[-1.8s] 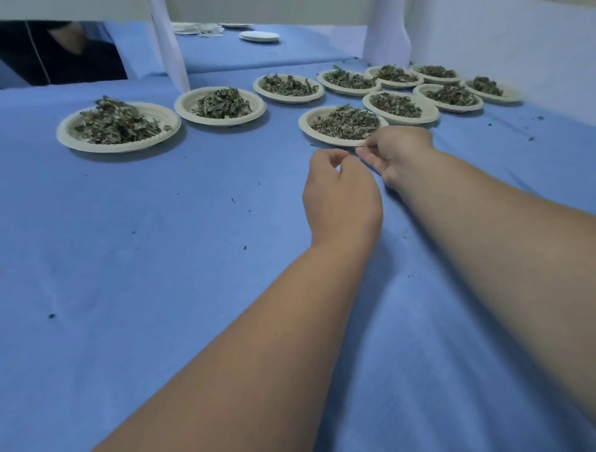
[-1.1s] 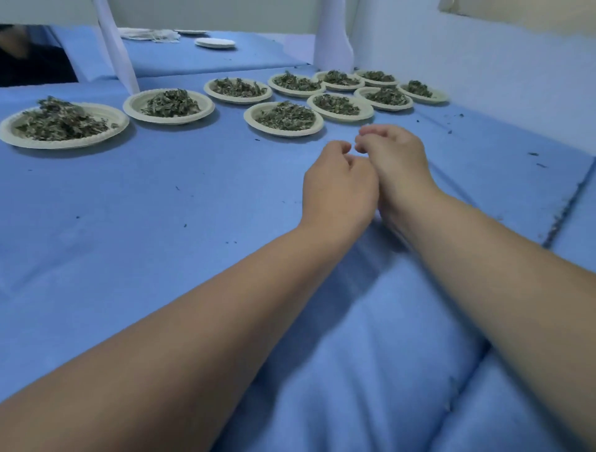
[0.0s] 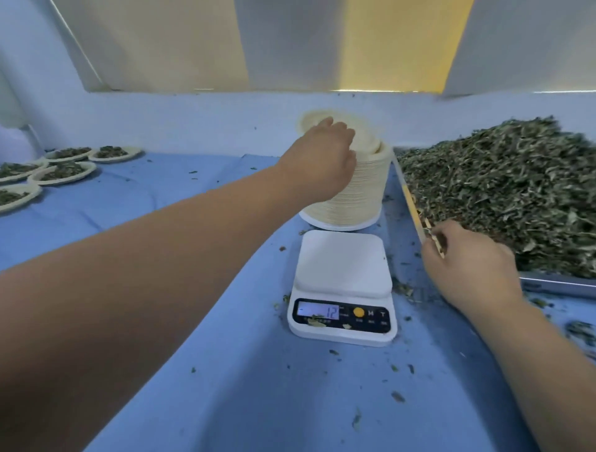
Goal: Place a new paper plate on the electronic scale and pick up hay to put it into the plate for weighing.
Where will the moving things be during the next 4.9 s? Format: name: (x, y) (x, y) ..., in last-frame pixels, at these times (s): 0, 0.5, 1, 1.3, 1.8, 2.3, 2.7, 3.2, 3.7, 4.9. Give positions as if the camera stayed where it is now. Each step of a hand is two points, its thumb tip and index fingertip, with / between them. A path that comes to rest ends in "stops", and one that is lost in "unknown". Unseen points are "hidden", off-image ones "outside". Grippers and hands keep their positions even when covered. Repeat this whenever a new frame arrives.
beige paper plate: (341, 131) (341, 130) (347, 147) (363, 151) (354, 242) (344, 253) stops
left hand: (346, 146)/(339, 147) (361, 148)/(340, 169) (321, 146)/(346, 144) (304, 165)/(326, 151) (304, 230)/(314, 212) (268, 252)/(289, 216) (278, 235)/(291, 223) (289, 239)/(297, 226) (289, 238)/(298, 229) (307, 245)/(308, 226)
right hand: (428, 237)/(437, 239) (425, 239)/(439, 257) (420, 242)/(437, 257) (420, 239)/(436, 232) (414, 248)/(433, 222) (414, 248)/(432, 221) (416, 252)/(431, 224) (417, 259)/(429, 232) (422, 260)/(433, 242) (391, 298)/(370, 211)

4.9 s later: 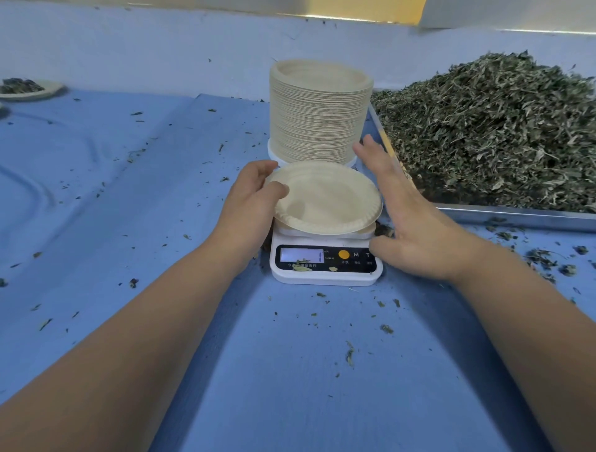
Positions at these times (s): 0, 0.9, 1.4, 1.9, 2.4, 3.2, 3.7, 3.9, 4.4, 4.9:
handful of hay: hidden hidden hidden hidden hidden (422, 173) (420, 174) (420, 170) (437, 146) (441, 123)
left hand: (284, 189)/(283, 168) (273, 180)/(273, 159) (272, 179)/(273, 160) (262, 170)/(270, 161) (259, 167)/(269, 164) (258, 168)/(264, 159) stops
right hand: (374, 239)/(354, 146) (361, 251)/(359, 158) (375, 241)/(353, 167) (433, 161)/(436, 135) (455, 186)/(458, 146) (409, 183)/(421, 168) (408, 182)/(426, 172) (418, 168)/(425, 170) (432, 140)/(440, 140) (431, 117)/(438, 117)

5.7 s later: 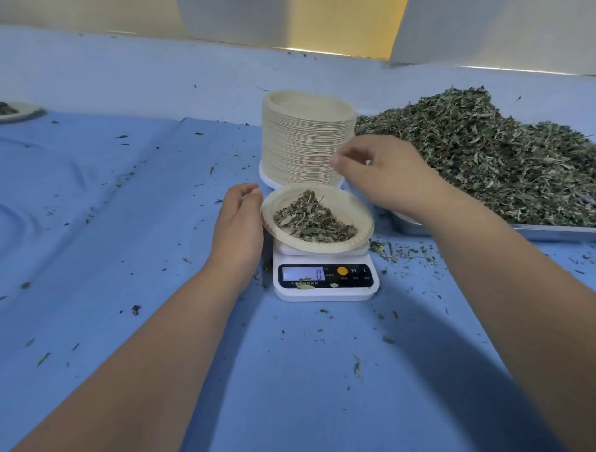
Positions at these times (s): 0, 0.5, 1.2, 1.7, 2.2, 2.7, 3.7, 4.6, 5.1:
handful of hay: hidden hidden (408, 189) (407, 190) (417, 188) (418, 178) (325, 202) stops
pinch of hay: hidden hidden hidden hidden hidden hidden (381, 242) (394, 236) (418, 188)
left hand: (258, 193)/(263, 186) (256, 192)/(269, 192) (256, 195)/(271, 193) (257, 198)/(271, 194) (258, 197)/(272, 195) (262, 198)/(275, 195) stops
right hand: (332, 155)/(334, 162) (382, 195)/(403, 218) (400, 173)/(408, 194) (398, 176)/(408, 195) (406, 170)/(411, 191) (407, 158)/(409, 183) (366, 157)/(358, 167) (388, 234)/(381, 237) (411, 186)/(399, 178)

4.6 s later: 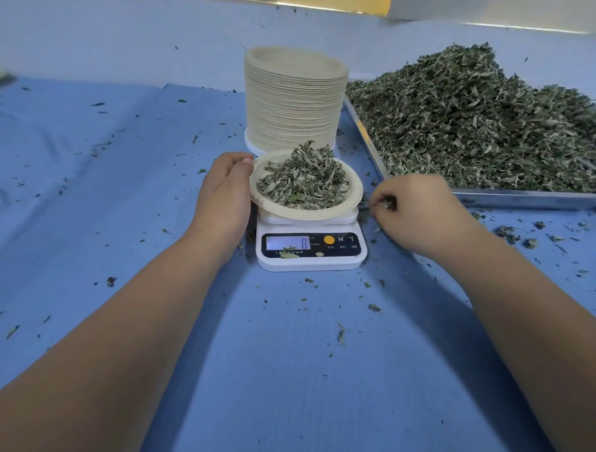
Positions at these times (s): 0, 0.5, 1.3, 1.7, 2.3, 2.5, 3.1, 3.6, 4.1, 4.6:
pinch of hay: (385, 203) (412, 152) hidden hidden hidden hidden hidden hidden hidden hidden
pinch of hay: hidden hidden (315, 141) (333, 123) hidden hidden hidden hidden hidden hidden
clump of hay: hidden hidden hidden hidden hidden hidden (294, 162) (290, 160) (309, 138) (422, 158)
right hand: (379, 202)/(371, 205) (403, 150)/(392, 143) (304, 116)/(306, 124) (334, 92)/(331, 99) (363, 131)/(356, 121) (278, 168)/(282, 153) (284, 156)/(288, 151) (287, 146)/(293, 149) (309, 117)/(313, 127) (419, 142)/(420, 148)

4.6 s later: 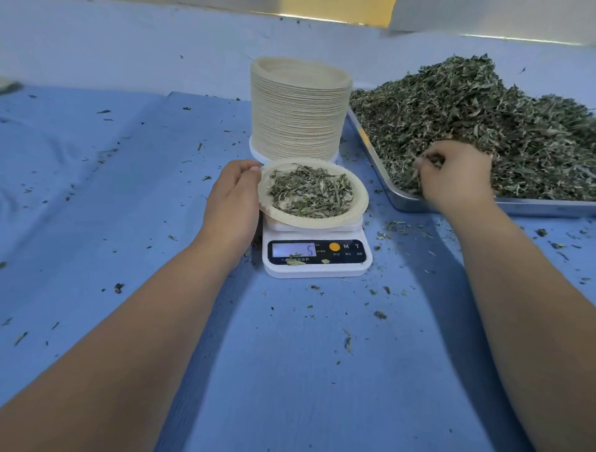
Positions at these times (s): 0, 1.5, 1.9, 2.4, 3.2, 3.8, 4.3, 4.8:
pinch of hay: hidden hidden hidden hidden (405, 146) (289, 160) (306, 182) hidden
right hand: (422, 150)/(423, 156) (338, 160)/(309, 147) (378, 172)/(400, 194) (376, 169)/(401, 198) (401, 131)/(410, 160) (270, 126)/(283, 147) (318, 103)/(310, 113) (392, 152)/(396, 170)

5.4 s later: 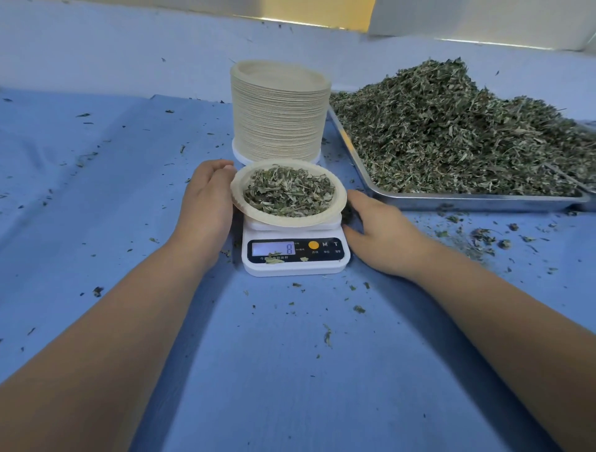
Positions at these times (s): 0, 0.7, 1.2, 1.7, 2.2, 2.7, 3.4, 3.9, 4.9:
pinch of hay: hidden hidden hidden hidden hidden (265, 177) (277, 150) (397, 154) hidden
white electronic scale: (294, 232) (282, 228) (291, 230) stops
left hand: (231, 171)/(241, 164) (214, 175)/(218, 180) (224, 173)/(227, 181) (231, 176)/(240, 191) (227, 178)/(225, 175) (225, 178)/(228, 171) (221, 176)/(235, 181) (229, 180)/(227, 191) (229, 181)/(225, 188)
right hand: (338, 222)/(337, 206) (320, 198)/(323, 200) (352, 224)/(360, 239) (362, 234)/(351, 230) (395, 162)/(378, 157) (254, 170)/(261, 159) (268, 133)/(267, 132) (395, 150)/(390, 141) (310, 172)/(305, 172)

